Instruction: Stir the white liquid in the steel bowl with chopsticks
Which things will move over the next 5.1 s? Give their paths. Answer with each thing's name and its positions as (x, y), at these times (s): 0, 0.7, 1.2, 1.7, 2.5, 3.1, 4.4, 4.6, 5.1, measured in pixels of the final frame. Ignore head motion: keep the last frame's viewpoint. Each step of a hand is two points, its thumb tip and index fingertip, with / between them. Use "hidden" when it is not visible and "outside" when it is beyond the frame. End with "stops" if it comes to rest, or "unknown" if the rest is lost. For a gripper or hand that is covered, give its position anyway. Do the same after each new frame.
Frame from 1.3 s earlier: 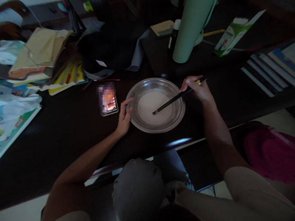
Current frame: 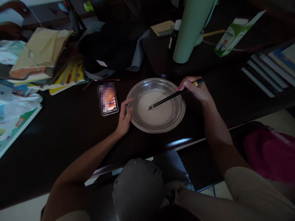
right hand: (184, 82)/(180, 90) (183, 82)/(180, 91) (186, 78)/(183, 88) (186, 79)/(183, 90) (185, 80)/(182, 91) (185, 79)/(182, 89) (188, 76)/(185, 88) (182, 82)/(180, 91) (186, 78)/(183, 88)

